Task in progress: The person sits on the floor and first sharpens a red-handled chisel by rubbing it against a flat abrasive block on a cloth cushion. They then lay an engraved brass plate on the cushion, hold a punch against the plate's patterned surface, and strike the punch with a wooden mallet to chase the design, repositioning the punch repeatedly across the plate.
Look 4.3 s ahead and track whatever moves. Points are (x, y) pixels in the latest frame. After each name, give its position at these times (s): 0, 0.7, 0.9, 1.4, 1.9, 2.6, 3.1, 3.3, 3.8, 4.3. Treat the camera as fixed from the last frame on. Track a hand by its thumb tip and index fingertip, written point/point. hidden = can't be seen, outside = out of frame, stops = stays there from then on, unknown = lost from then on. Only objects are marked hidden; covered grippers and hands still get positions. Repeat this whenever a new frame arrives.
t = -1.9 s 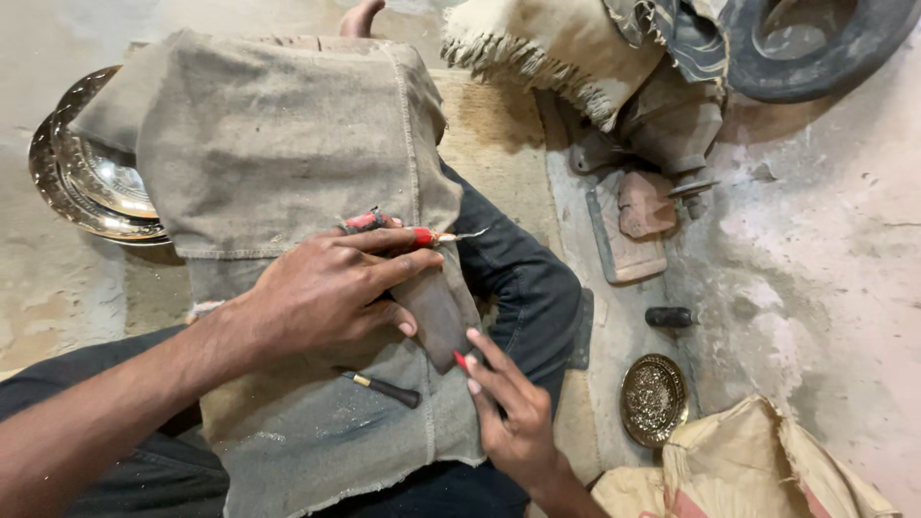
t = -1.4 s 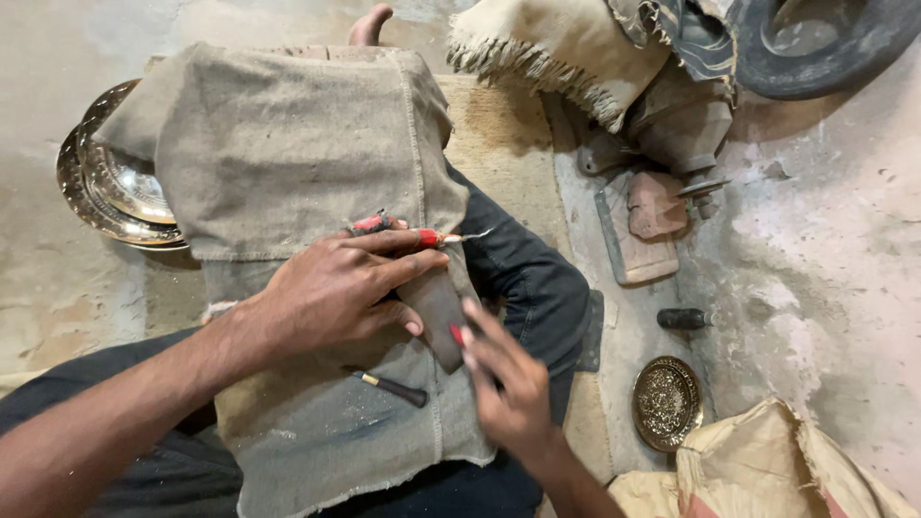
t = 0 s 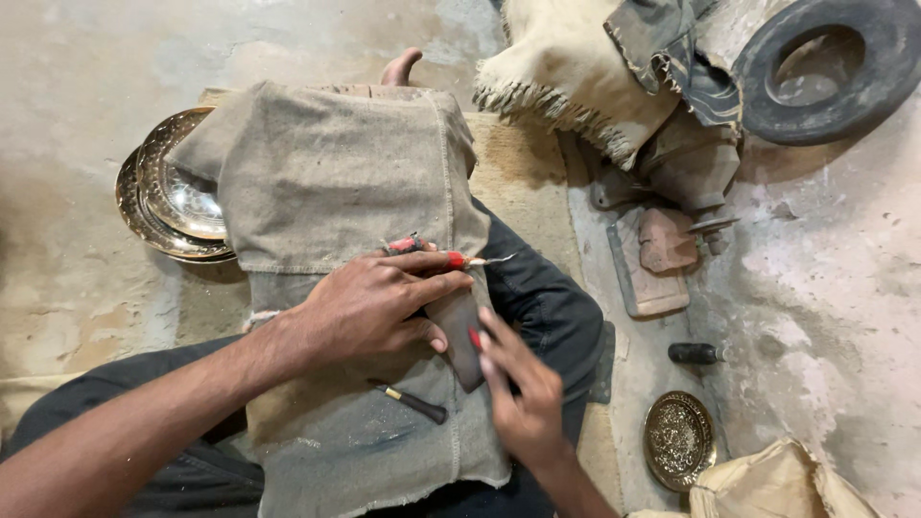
red-tipped chisel with dark handle: (479, 345) (483, 345) (494, 380) (495, 386) (482, 351) (494, 384) (475, 345) (494, 390) (485, 361) (478, 334)
right hand: (489, 366)/(486, 346) (491, 370)/(490, 349) (496, 383)/(492, 366) (492, 382)/(488, 363) (490, 373)/(487, 359) (492, 383)/(489, 365) (486, 374)/(484, 354) (491, 379)/(487, 362) (491, 372)/(487, 352) (494, 360)/(491, 340)

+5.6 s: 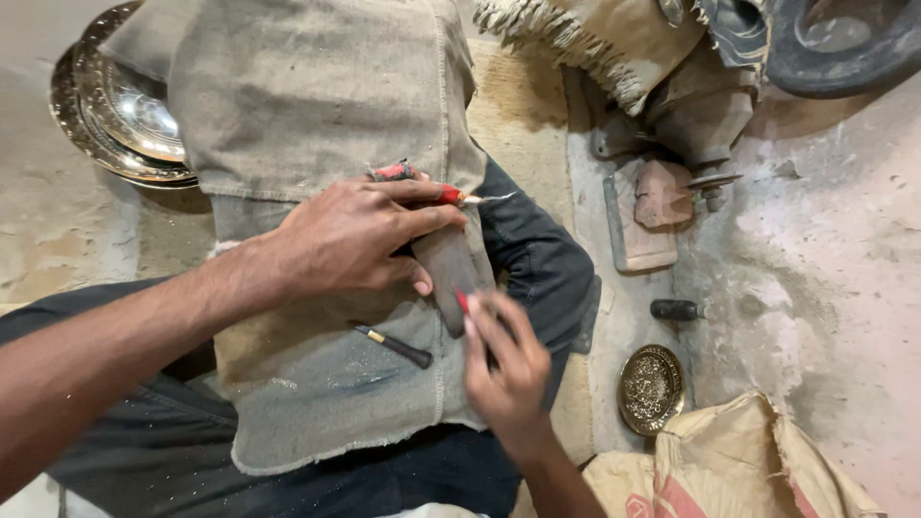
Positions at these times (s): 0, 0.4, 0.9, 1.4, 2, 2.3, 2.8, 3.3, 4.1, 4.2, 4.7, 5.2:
red-tipped chisel with dark handle: (466, 308) (470, 315) (470, 314) (457, 269) (476, 328) (466, 301) (469, 323) (455, 282) (461, 283) (453, 265) (472, 304) (480, 331)

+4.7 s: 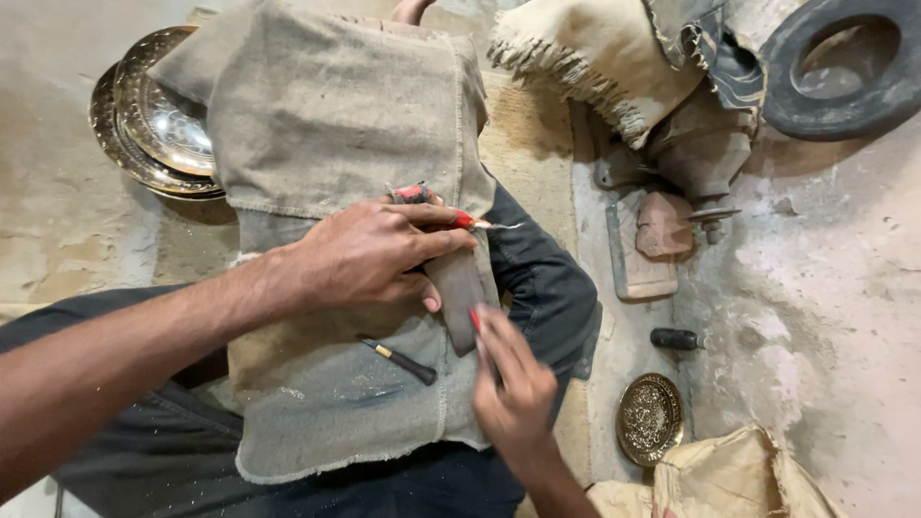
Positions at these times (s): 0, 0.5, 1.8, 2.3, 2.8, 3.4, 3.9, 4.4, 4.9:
red-tipped chisel with dark handle: (478, 324) (484, 351) (486, 333) (473, 285) (587, 374) (563, 358) (537, 301) (526, 290) (544, 304)
flat grey sharpening stone: (458, 295) (460, 296) (458, 298) (454, 296) (461, 300) (435, 285) outside outside hidden
small tool with frayed pink end: (410, 194) (411, 193) (409, 193) (409, 192) (393, 180) (371, 164) (244, 123) (113, 81) outside
left hand: (437, 314)/(470, 238) (438, 314)/(469, 237) (438, 321)/(471, 241) (437, 315)/(470, 237) (428, 301)/(477, 229) (395, 291)/(453, 220) outside (44, 471)/outside (152, 42)/outside
right hand: (482, 334)/(477, 316) (485, 344)/(482, 324) (490, 340)/(486, 322) (480, 310)/(479, 292) (583, 378)/(589, 363) (559, 364)/(568, 348) (537, 308)/(542, 293) (525, 299)/(530, 280) (513, 304)/(517, 287)

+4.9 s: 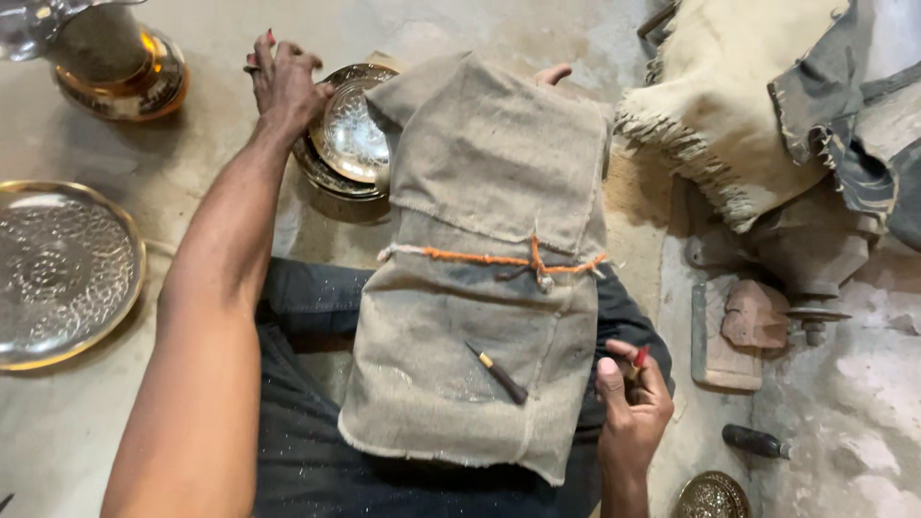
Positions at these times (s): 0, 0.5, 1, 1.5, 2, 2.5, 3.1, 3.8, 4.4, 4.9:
red-tipped chisel with dark handle: (636, 366) (630, 308) (489, 379) (631, 263) (607, 200) (572, 131) (552, 245) (651, 250) (618, 257) (669, 264)
engraved brass plate: (355, 125) (320, 104) (344, 228) (490, 322) stops
black-handled chisel with brass ferrule: (498, 374) (498, 374) (486, 362) (532, 300) (598, 211) (570, 182) (542, 152) stops
orange and black cord: (497, 259) (497, 259) (497, 259) (565, 261) (515, 236) (506, 247) (489, 218) (520, 236) (519, 226) (520, 242)
left hand: (359, 80)/(339, 41) (266, 25)/(269, 15) (231, 203)/(226, 184) (411, 294)/(414, 263) (488, 241)/(494, 215) (475, 270)/(478, 251) (456, 213)/(451, 205) (475, 228)/(461, 226) (480, 226)/(471, 220) (480, 242)/(465, 231)
right hand: (604, 358)/(609, 343) (595, 287)/(606, 269) (496, 391)/(504, 363) (584, 275)/(590, 251) (555, 232)/(552, 232) (535, 140)/(554, 121) (520, 251)/(517, 209) (618, 263)/(617, 247) (598, 228)/(600, 231) (622, 265)/(622, 258)

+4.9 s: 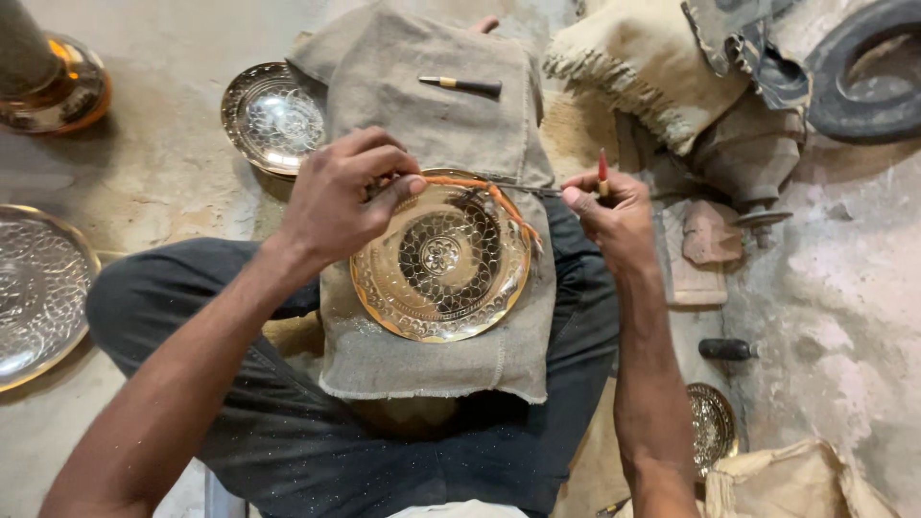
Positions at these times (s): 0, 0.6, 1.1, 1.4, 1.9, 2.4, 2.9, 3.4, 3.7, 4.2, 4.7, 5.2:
red-tipped chisel with dark handle: (603, 180) (593, 154) (582, 169) (561, 205) (570, 213) (575, 218) (565, 220) hidden hidden hidden (588, 237) (593, 232)
orange and black cord: (460, 180) (441, 162) (375, 178) (427, 173) (431, 174) (428, 175) (432, 176) (445, 175) (443, 204) (451, 203) (438, 175) (452, 208)
left hand: (422, 185)/(408, 179) (373, 125)/(364, 143) (295, 170)/(293, 164) (292, 161)/(295, 138) (387, 195)/(388, 183) (325, 214)/(323, 203) (344, 218)/(347, 170) (406, 210)/(422, 193) (426, 215)/(436, 203) (413, 221)/(414, 207) (368, 227)/(369, 217) (422, 191)/(429, 179)
right hand: (561, 189)/(561, 184) (563, 134)/(559, 134) (559, 185)/(563, 196) (545, 224)/(538, 214) (499, 224)/(497, 213) (554, 232)/(554, 214) (528, 220)/(529, 199) (504, 178)/(491, 163) (482, 163)/(481, 157) (532, 187)/(532, 187) (553, 232)/(557, 227) (546, 228)/(542, 217)

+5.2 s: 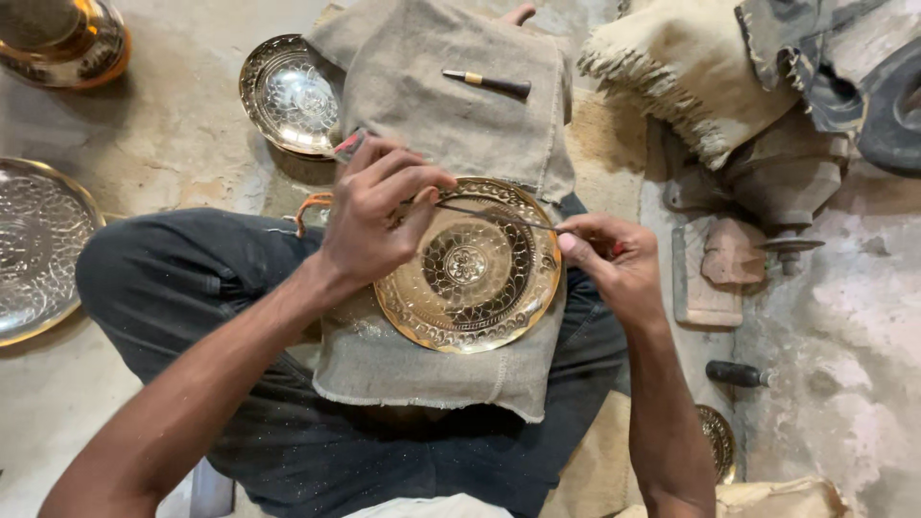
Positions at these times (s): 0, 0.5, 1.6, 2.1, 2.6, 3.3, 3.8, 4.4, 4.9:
red-tipped chisel with dark handle: (614, 249) (605, 235) hidden hidden (479, 287) (505, 312) (503, 321) (496, 293) (498, 293)
orange and black cord: (468, 211) (455, 205) (447, 204) stops
wooden mallet stick: hidden hidden hidden hidden (618, 333) (621, 380) (582, 371) (584, 326) (629, 312)
small tool with frayed pink end: (351, 145) (312, 153) hidden hidden hidden hidden hidden hidden hidden
left hand: (438, 191)/(446, 178) (420, 196)/(412, 183) outside/(533, 512) (473, 453)/(499, 394) (463, 326)/(487, 285) (467, 315)/(517, 300) (453, 324)/(509, 306) (458, 305)/(501, 274) (456, 305)/(502, 279)
right hand: (565, 239)/(562, 227) (557, 212)/(553, 191) (557, 298)/(565, 288) (580, 317)/(613, 306) (580, 397)/(608, 367) (561, 427)/(594, 391) (559, 427)/(593, 383) (585, 377)/(608, 328) (588, 377)/(606, 339)

